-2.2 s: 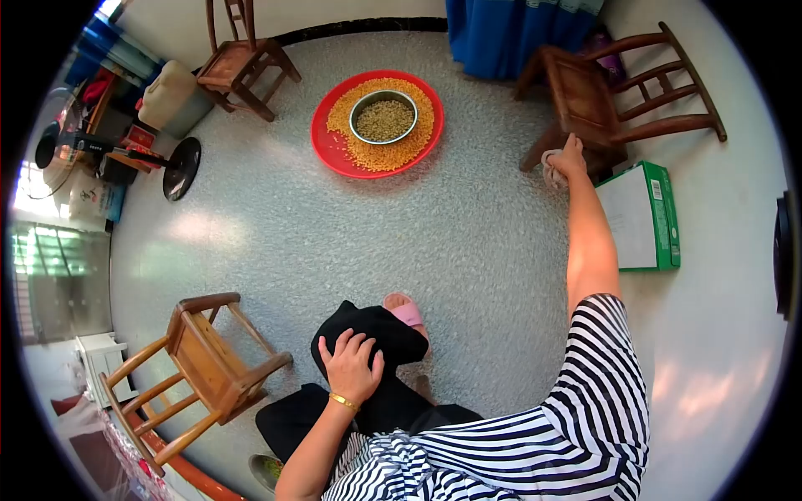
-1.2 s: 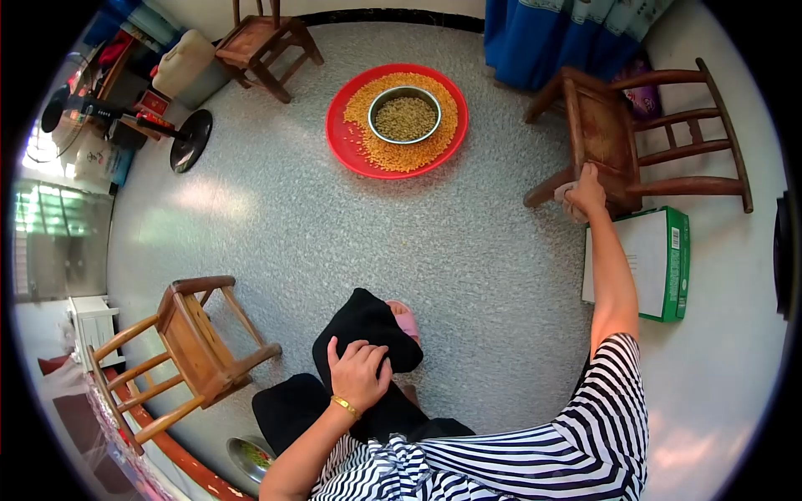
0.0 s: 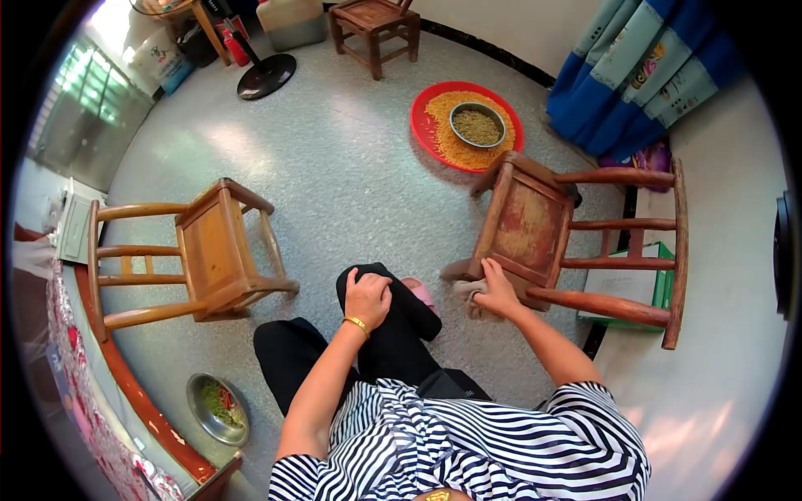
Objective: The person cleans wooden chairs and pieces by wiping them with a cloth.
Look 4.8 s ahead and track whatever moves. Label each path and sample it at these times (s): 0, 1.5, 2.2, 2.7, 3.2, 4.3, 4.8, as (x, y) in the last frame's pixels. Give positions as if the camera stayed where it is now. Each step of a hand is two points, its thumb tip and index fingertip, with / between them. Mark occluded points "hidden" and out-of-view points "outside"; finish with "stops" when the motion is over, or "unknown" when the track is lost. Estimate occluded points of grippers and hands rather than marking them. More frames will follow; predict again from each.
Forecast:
dark worn wooden chair: (561, 238) (461, 301) (311, 285) (240, 362) (219, 367) (204, 414) (227, 436)
grey-beige cleaning cloth: (479, 304) hidden (481, 305) (346, 300) (210, 366) (155, 201) (178, 307)
left hand: (386, 288)/(388, 284) (427, 331)/(418, 326) (215, 246)/(219, 241) (286, 374)/(323, 329) (240, 373)/(253, 333) (249, 402)/(273, 364) (246, 393)/(276, 369)
right hand: (476, 293)/(485, 262) (426, 281)/(397, 279) (479, 284)/(466, 290) (372, 295)/(346, 246) (241, 379)/(211, 368) (151, 200)/(148, 191) (191, 313)/(174, 296)

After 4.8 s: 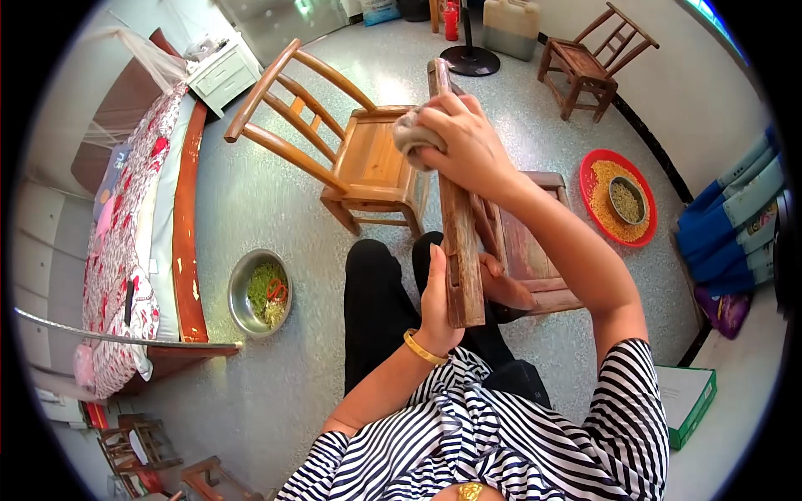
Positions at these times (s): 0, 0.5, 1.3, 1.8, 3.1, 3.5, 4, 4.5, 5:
grey-beige cleaning cloth: (417, 137) (450, 312) (429, 89) (457, 51) (524, 228) (478, 108) (484, 139) (510, 195) (525, 244)
left hand: (435, 245)/(482, 242) (465, 294)/(481, 257) (501, 258)/(448, 208) (504, 258)/(449, 206) (495, 270)/(453, 214) (493, 270)/(453, 212) (494, 272)/(451, 215) (490, 276)/(449, 216) outside
right hand: (425, 150)/(423, 125) (478, 348)/(461, 318) (437, 84)/(432, 68) (465, 48)/(473, 47) (528, 223)/(523, 208) (491, 133)/(485, 108) (487, 154)/(476, 141) (517, 200)/(508, 183) (529, 236)/(518, 220)

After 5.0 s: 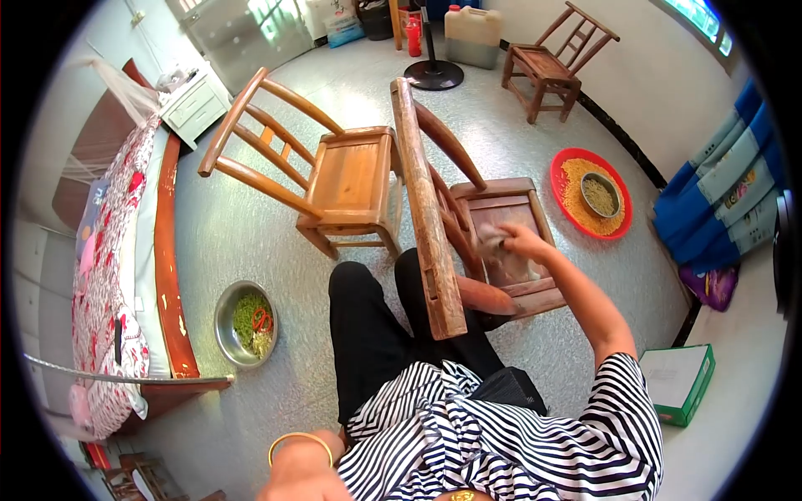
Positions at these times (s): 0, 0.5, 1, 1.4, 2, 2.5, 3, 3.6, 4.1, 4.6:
grey-beige cleaning cloth: (500, 252) (444, 179) (478, 237) (493, 237) (459, 226) (499, 263) (437, 276) (386, 159) (374, 85) (375, 112)
left hand: outside outside outside outside outside (336, 300)/(354, 287) (404, 279)/(420, 246) (433, 299)/(437, 250) (494, 295)/(461, 260) (481, 282)/(469, 255)
right hand: (504, 243)/(491, 229) (454, 189)/(448, 165) (486, 246)/(475, 230) (511, 247)/(497, 228) (475, 245)/(460, 224) (511, 269)/(494, 259) (471, 307)/(445, 276) (408, 175)/(391, 149) (383, 91)/(369, 83) (380, 124)/(376, 113)

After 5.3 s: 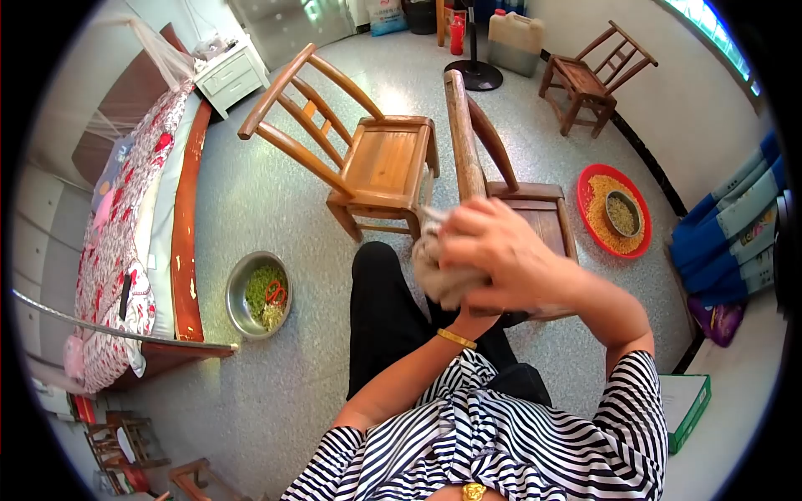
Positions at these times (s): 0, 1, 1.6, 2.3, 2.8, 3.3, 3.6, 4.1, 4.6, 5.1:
dark worn wooden chair: (495, 225) (496, 225) (495, 223) (499, 218) (501, 212) (511, 209) (517, 198) (516, 185) (507, 195) (506, 195)
grey-beige cleaning cloth: (441, 261) (430, 83) (448, 79) (496, 143) (522, 196) (540, 215) (568, 205) (543, 183) (503, 190) (499, 185)
left hand: (500, 270)/(502, 259) (518, 272)/(511, 266) (519, 280)/(508, 268) (521, 278)/(507, 265) (523, 280)/(509, 267) (448, 227)/(432, 188) (516, 214)/(462, 138) (484, 189)/(485, 131) (480, 184)/(499, 142) (480, 184)/(498, 147)
right hand: (468, 293)/(451, 264) (435, 84)/(428, 69) (450, 63)/(453, 77) (498, 120)/(494, 127) (518, 188)/(524, 184) (548, 205)/(546, 201) (576, 192)/(581, 191) (537, 190)/(538, 179) (512, 203)/(508, 186) (504, 196)/(499, 187)

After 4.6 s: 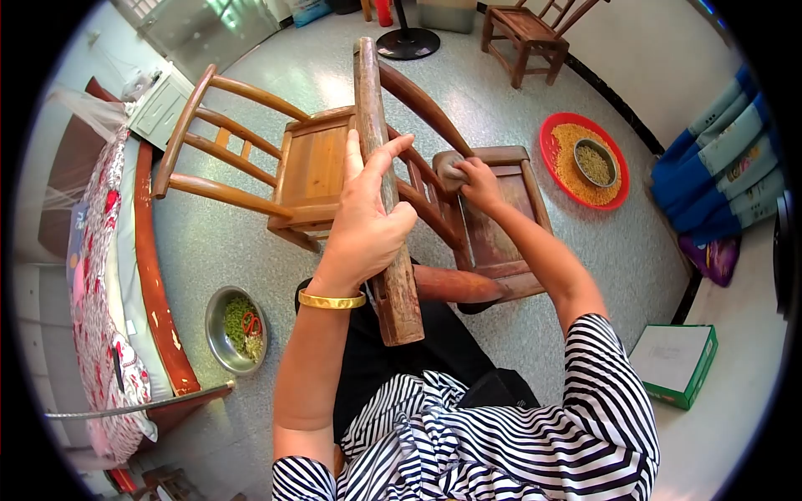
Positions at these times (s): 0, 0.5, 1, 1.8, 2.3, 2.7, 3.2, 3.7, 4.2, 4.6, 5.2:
dark worn wooden chair: (439, 207) (438, 207) (441, 205) (458, 201) (457, 215) (457, 222) (456, 224) (456, 226) (451, 224) stops
grey-beige cleaning cloth: (452, 172) (447, 165) (498, 208) (526, 179) (546, 237) (552, 268) (516, 288) (542, 277) (506, 292) (447, 269) (505, 285)
left hand: (398, 205)/(414, 140) (397, 204)/(414, 148) (391, 193)/(411, 141) (386, 196)/(413, 139) (383, 192)/(411, 137) (387, 187)/(411, 139) unknown
right hand: (465, 184)/(457, 166) (455, 176)/(448, 167) (503, 200)/(501, 196) (527, 191)/(527, 163) (552, 247)/(544, 221) (557, 283)/(549, 255) (515, 302)/(517, 275) (553, 294)/(546, 275) (501, 289)/(497, 272) (449, 272)/(421, 234) (499, 286)/(494, 270)

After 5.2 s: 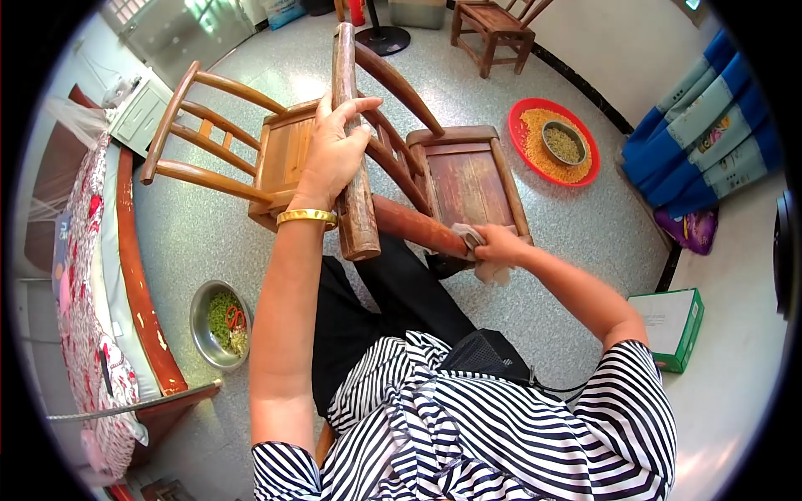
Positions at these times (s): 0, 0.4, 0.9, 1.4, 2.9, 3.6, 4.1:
dark worn wooden chair: (417, 177) (416, 179) (412, 180) (412, 174) (415, 164) (403, 177) (400, 178)
grey-beige cleaning cloth: (480, 250) (466, 269) (412, 241) (396, 175) (446, 134) (442, 182) (476, 213)
right hand: (474, 252)/(468, 237) (464, 248)/(458, 248) (432, 212)/(412, 212) (400, 151)/(388, 141) (448, 142)/(448, 132) (452, 196)/(443, 190) (478, 209)/(462, 202)

